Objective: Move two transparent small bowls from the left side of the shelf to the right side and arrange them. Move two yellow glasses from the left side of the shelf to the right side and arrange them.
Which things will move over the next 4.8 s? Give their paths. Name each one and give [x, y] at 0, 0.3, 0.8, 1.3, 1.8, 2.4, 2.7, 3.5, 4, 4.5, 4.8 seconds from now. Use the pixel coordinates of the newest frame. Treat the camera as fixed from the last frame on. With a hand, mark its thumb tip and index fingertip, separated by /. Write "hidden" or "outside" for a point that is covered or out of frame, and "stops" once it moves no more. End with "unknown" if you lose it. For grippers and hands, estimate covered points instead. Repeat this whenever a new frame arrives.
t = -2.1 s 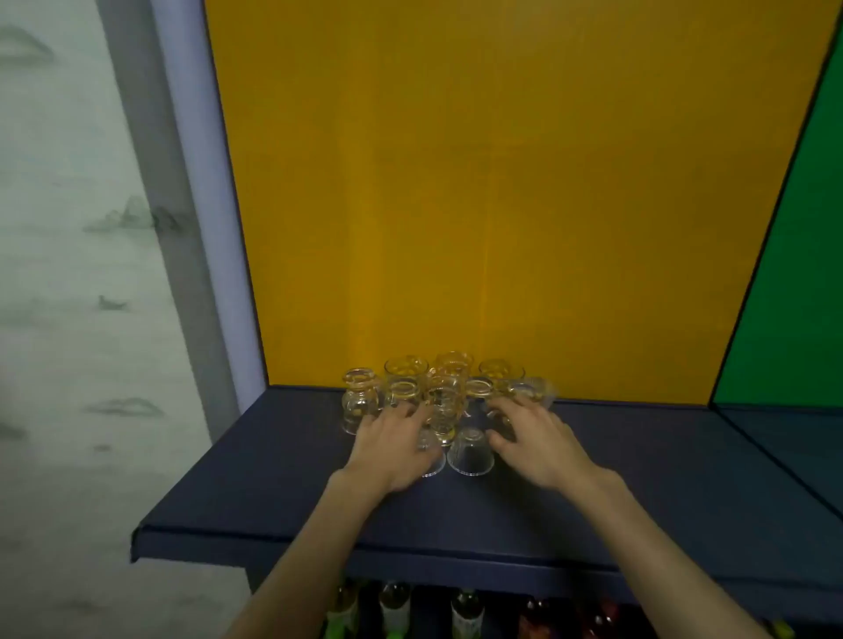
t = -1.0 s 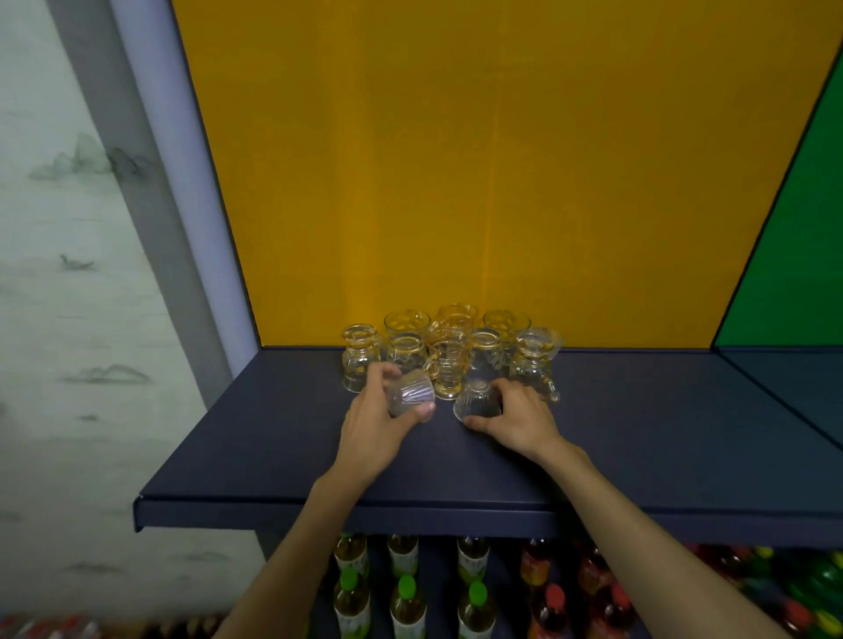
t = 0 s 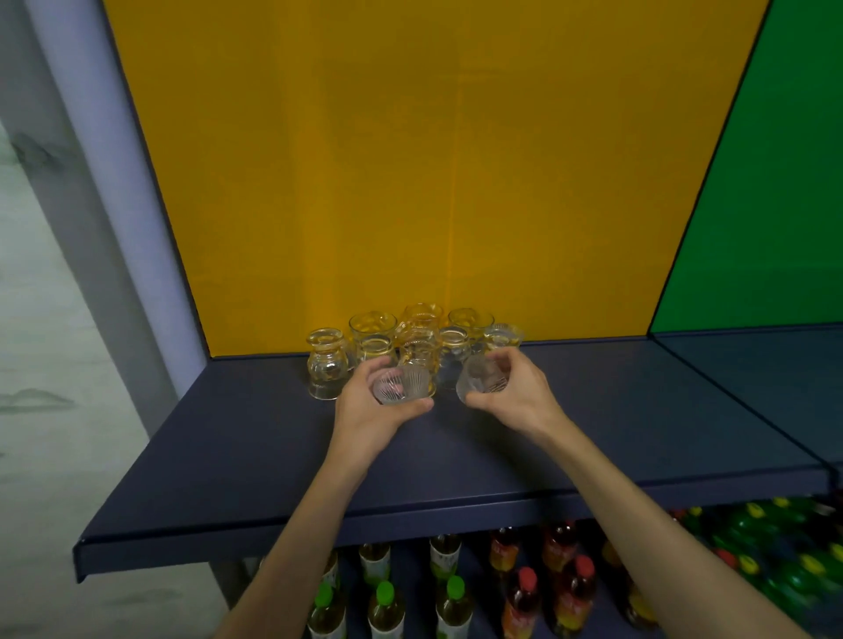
small ribbed transparent bowl: [400, 385] [451, 379] [644, 409] outside outside outside outside outside outside outside hidden
small ribbed transparent bowl: [482, 378] [529, 377] [738, 438] outside outside outside outside outside outside outside hidden
left hand: [430, 403]/[392, 361] [477, 407]/[449, 359] [670, 449]/[630, 391] outside outside outside outside outside outside outside outside
right hand: [463, 398]/[485, 359] [508, 399]/[529, 354] [712, 456]/[729, 409] outside outside outside outside outside outside outside outside

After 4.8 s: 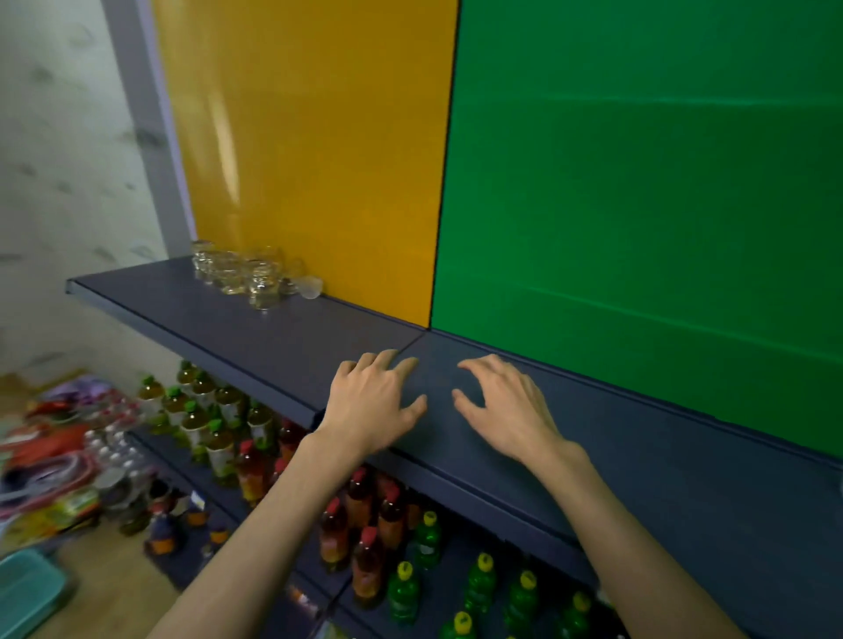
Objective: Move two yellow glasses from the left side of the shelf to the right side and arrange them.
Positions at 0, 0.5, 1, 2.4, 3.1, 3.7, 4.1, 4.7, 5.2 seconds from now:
yellow footed glass with handle: [229, 275] [229, 275] [229, 275] [229, 275] [235, 277] [227, 276] [214, 266] [248, 298] [311, 379]
yellow footed glass with handle: [263, 283] [263, 283] [263, 283] [260, 284] [251, 280] [238, 273] [240, 279] [263, 331] [315, 436]
left hand: [427, 391]/[416, 349] [233, 346]/[230, 313] [177, 291]/[177, 267] [233, 264]/[230, 250] [226, 271]/[228, 260] [218, 276]/[223, 266] [205, 260]/[214, 253] [231, 300]/[255, 289] [295, 389]/[325, 363]
right hand: [453, 386]/[461, 356] [270, 340]/[289, 320] [237, 287]/[258, 273] [239, 290]/[272, 288] [237, 293]/[261, 282] [231, 267]/[260, 261] [237, 271]/[259, 267] [257, 329]/[283, 317] [292, 415]/[362, 419]

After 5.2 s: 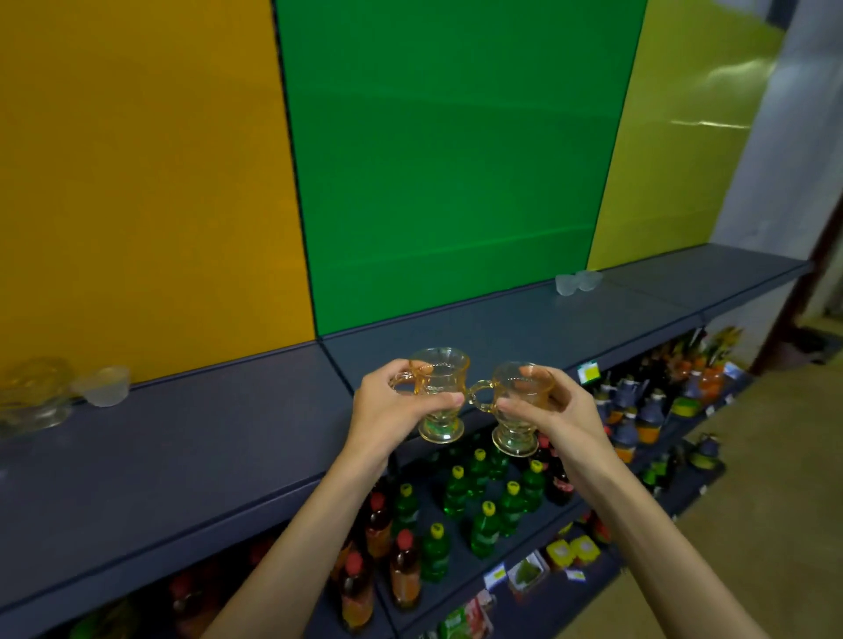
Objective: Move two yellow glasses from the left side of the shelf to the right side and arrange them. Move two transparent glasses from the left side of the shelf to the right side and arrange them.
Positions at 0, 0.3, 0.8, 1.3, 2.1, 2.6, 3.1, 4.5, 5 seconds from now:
yellow footed glass with handle: [441, 393] [515, 360] [527, 312] [504, 294] [490, 296] stops
yellow footed glass with handle: [519, 407] [585, 378] [572, 317] [534, 289] [522, 288] stops
left hand: [466, 399]/[435, 373] [541, 363]/[508, 344] [545, 312]/[519, 297] [517, 294]/[496, 282] [508, 297]/[476, 283] [515, 279]/[486, 260] [468, 310]/[435, 294] outside outside
right hand: [499, 409]/[516, 375] [570, 379]/[580, 349] [565, 315]/[570, 296] [533, 288]/[533, 273] [523, 288]/[519, 272] [528, 272]/[518, 256] [477, 304]/[459, 291] outside outside

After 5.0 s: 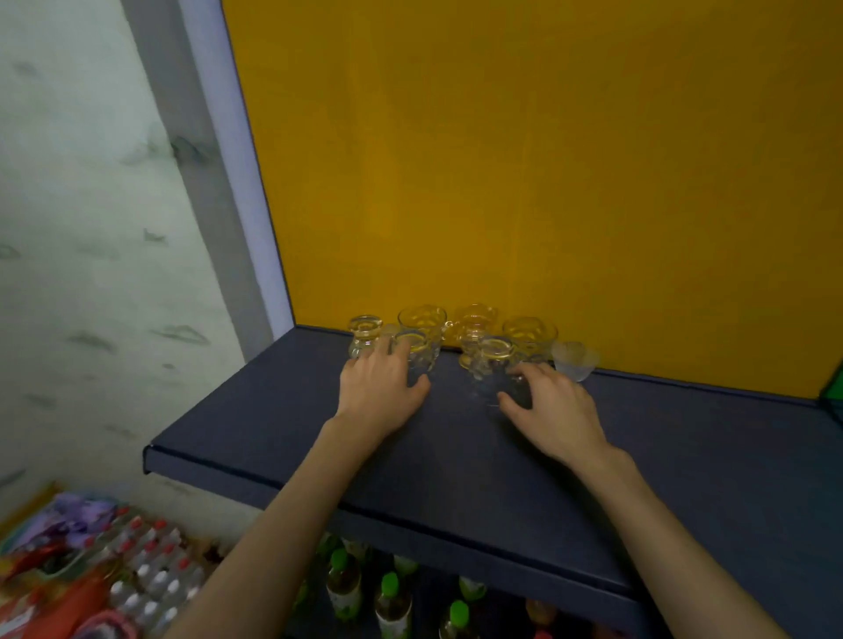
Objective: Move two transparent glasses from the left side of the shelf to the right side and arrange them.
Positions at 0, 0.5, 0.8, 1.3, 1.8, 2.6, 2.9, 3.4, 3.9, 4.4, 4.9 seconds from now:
transparent glass tumbler: [412, 356] [429, 371] [429, 386] [409, 346] [405, 360] [426, 365] [457, 382] [633, 465] outside outside outside
transparent glass tumbler: [493, 369] [493, 369] [492, 370] [494, 369] [495, 385] [516, 373] [544, 387] [790, 532] outside outside outside
left hand: [426, 375]/[408, 345] [444, 383]/[418, 341] [450, 402]/[425, 350] [424, 367]/[396, 328] [426, 377]/[400, 334] [446, 381]/[414, 334] [474, 405]/[452, 350] [662, 507]/[630, 424] outside outside outside
right hand: [500, 393]/[514, 370] [485, 388]/[524, 379] [475, 386]/[521, 380] [460, 374]/[523, 377] [457, 403]/[508, 387] [481, 379]/[535, 352] [511, 389]/[583, 364] [741, 527]/outside outside outside outside

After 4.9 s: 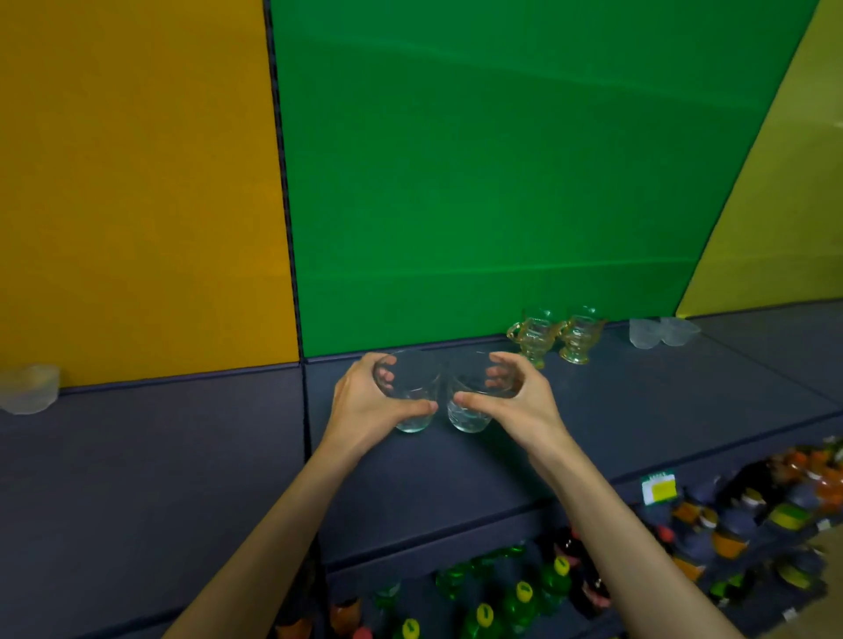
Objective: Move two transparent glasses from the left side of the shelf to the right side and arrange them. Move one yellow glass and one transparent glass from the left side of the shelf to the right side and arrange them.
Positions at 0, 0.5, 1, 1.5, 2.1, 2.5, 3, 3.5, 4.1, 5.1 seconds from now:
transparent glass tumbler: [411, 391] [384, 365] [381, 362] [380, 371] stops
transparent glass tumbler: [476, 391] [438, 357] stops
left hand: [436, 403]/[398, 362] [411, 370]/[363, 342] [411, 365]/[353, 330] [353, 389]/[323, 351] [34, 582]/outside outside outside outside outside outside
right hand: [453, 398]/[486, 357] [428, 361]/[449, 331] [424, 364]/[447, 322] [389, 367]/[376, 344] [113, 525]/[111, 481] outside outside outside outside outside

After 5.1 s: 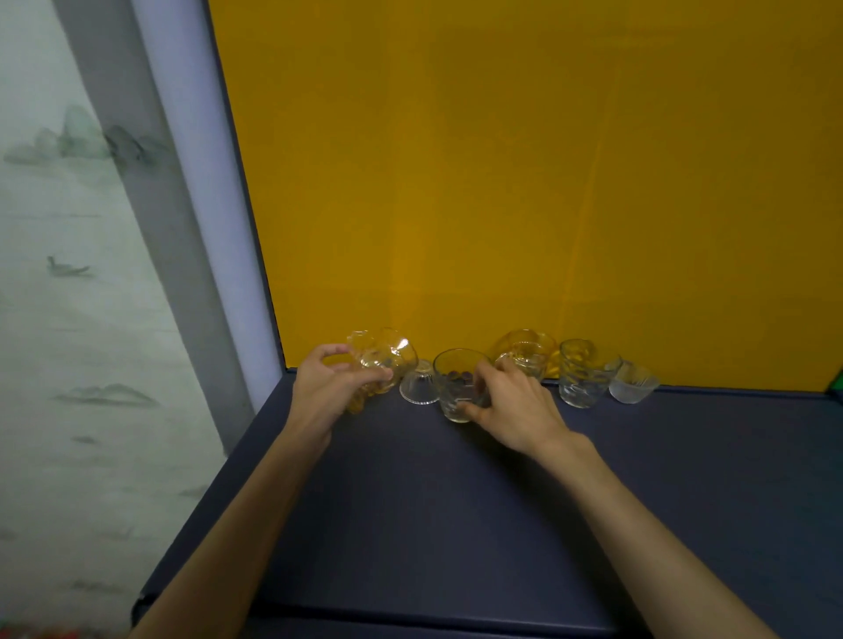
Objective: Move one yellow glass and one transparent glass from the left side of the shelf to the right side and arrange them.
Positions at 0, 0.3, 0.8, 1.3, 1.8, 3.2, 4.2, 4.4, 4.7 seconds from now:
yellow footed glass with handle: [382, 362] [386, 379] [438, 387] [620, 425] outside outside outside outside outside
transparent glass tumbler: [460, 383] [466, 394] [510, 419] [704, 477] outside outside outside stops
left hand: [395, 373]/[357, 348] [407, 387]/[365, 341] [467, 407]/[434, 353] [667, 446]/[615, 376] outside outside outside outside outside
right hand: [456, 404]/[477, 385] [446, 413]/[486, 395] [485, 433]/[525, 389] [667, 475]/[742, 444] outside outside outside outside outside

